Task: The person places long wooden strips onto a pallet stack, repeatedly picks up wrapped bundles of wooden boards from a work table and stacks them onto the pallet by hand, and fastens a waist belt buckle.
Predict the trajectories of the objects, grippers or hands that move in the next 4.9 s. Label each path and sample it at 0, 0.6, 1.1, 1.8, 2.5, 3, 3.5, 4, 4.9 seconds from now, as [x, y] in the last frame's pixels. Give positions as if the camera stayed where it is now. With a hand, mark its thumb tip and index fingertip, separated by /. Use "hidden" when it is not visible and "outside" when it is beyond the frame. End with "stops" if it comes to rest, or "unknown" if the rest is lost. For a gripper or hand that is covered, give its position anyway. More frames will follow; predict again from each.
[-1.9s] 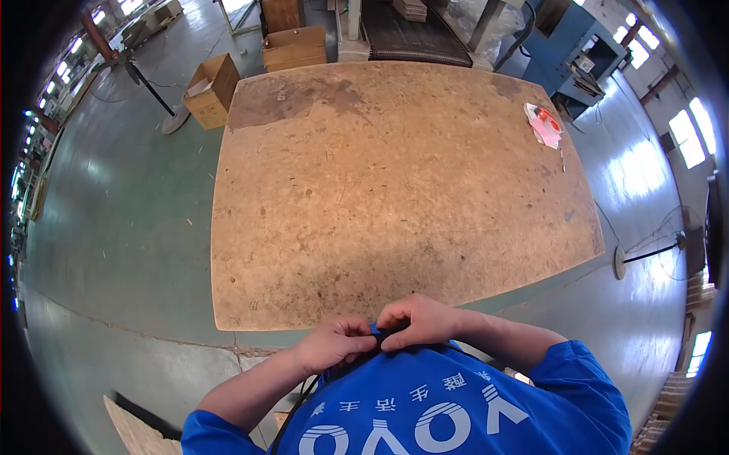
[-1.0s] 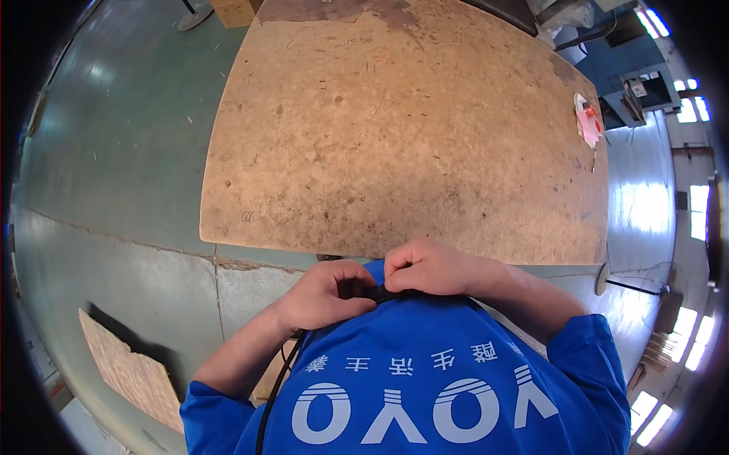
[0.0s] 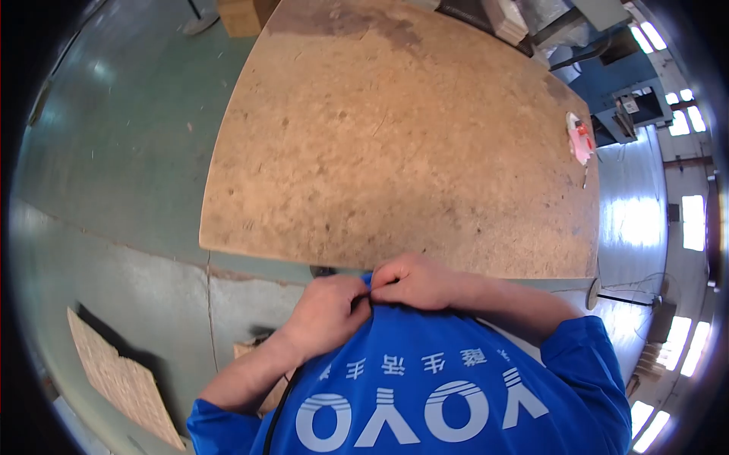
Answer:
shrink-wrapped bundle of wooden boards: [505, 19] [505, 19] [505, 19] [505, 19] [505, 19] [505, 19] [505, 19] [549, 95] [565, 224]
left hand: [364, 305]/[365, 295] [360, 296]/[364, 292] [362, 295]/[366, 292] [358, 292]/[348, 292] [334, 298]/[324, 306] [344, 294]/[345, 278] [377, 240]/[382, 246] [473, 149]/[464, 145] [455, 290]/[450, 255]
right hand: [376, 297]/[375, 297] [371, 297]/[369, 286] [378, 298]/[376, 288] [382, 299]/[385, 289] [381, 298]/[371, 290] [424, 279]/[416, 264] [532, 168]/[532, 166] [538, 146]/[531, 146] [475, 303]/[515, 283]

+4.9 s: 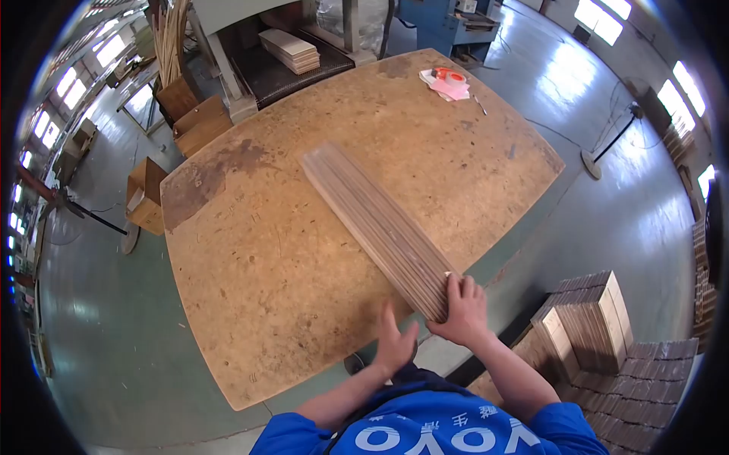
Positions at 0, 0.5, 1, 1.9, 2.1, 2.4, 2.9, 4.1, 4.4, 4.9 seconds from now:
shrink-wrapped bundle of wooden boards: [384, 231] [381, 218] [385, 233] [340, 122] [391, 139] [603, 232] [634, 342] [570, 342] stops
left hand: [415, 322]/[389, 299] [393, 227]/[376, 203] [347, 233]/[374, 215] [342, 255]/[349, 208] [371, 250]/[373, 190] [582, 303]/[581, 229] [604, 257]/[594, 253] [566, 307]/[558, 309] stops
right hand: [435, 321]/[459, 274] [430, 317]/[447, 268] [456, 344]/[481, 278] [389, 281]/[427, 196] [450, 285]/[493, 185] [600, 313]/[600, 264] [642, 378]/[647, 353] [574, 355]/[570, 351] [575, 361]/[572, 353] [575, 355]/[571, 353]

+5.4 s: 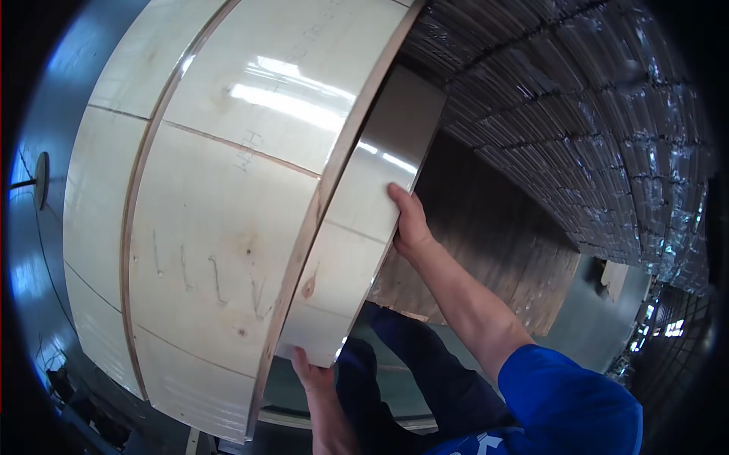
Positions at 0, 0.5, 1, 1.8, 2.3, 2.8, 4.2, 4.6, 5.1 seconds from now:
shrink-wrapped bundle of wooden boards: [362, 216] [355, 213] [340, 236] stops
left hand: [289, 346]/[296, 325] [278, 332]/[288, 309] [298, 355]/[302, 344] outside outside outside outside outside outside
right hand: [391, 182]/[380, 180] [399, 152]/[386, 158] [429, 169]/[409, 171] outside outside outside outside outside outside

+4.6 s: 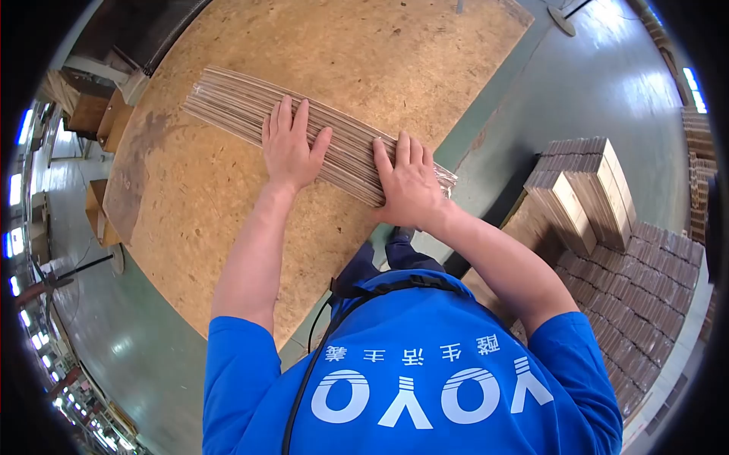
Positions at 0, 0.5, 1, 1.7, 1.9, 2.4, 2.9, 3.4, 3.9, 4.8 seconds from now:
shrink-wrapped bundle of wooden boards: [319, 134] [282, 162] [224, 121] [139, 39] outside [676, 259] [656, 263] [622, 219] [605, 218] [596, 222]
left hand: [328, 131]/[303, 100] [263, 179]/[295, 162] [240, 145]/[267, 112] [270, 209]/[265, 157] [295, 209]/[280, 111] [667, 276]/[684, 212] [630, 215]/[627, 173] [593, 171]/[582, 161] [583, 179]/[572, 177] [573, 176]/[568, 182]
right hand: [379, 205]/[383, 139] [382, 226]/[384, 150] [411, 273]/[447, 159] [322, 239]/[366, 83] [372, 237]/[456, 79] [651, 275]/[654, 224] [640, 296]/[644, 270] [601, 249]/[593, 240] [593, 230]/[585, 227] [589, 237]/[584, 227]

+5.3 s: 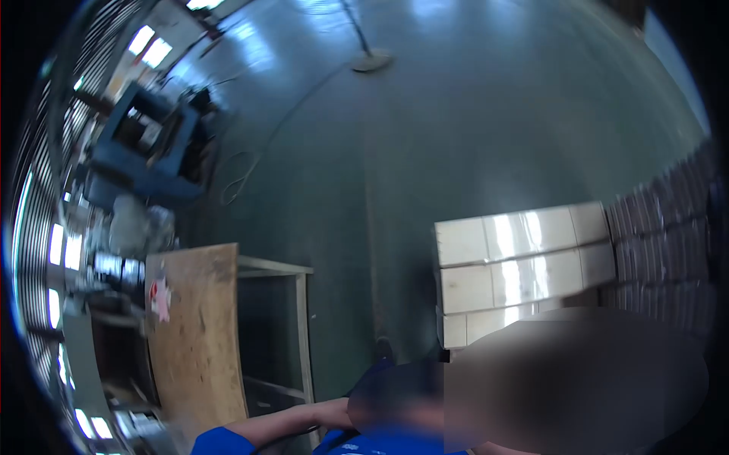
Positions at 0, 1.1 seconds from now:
left hand: [371, 428]/[377, 425] outside
right hand: [404, 426]/[398, 423] outside

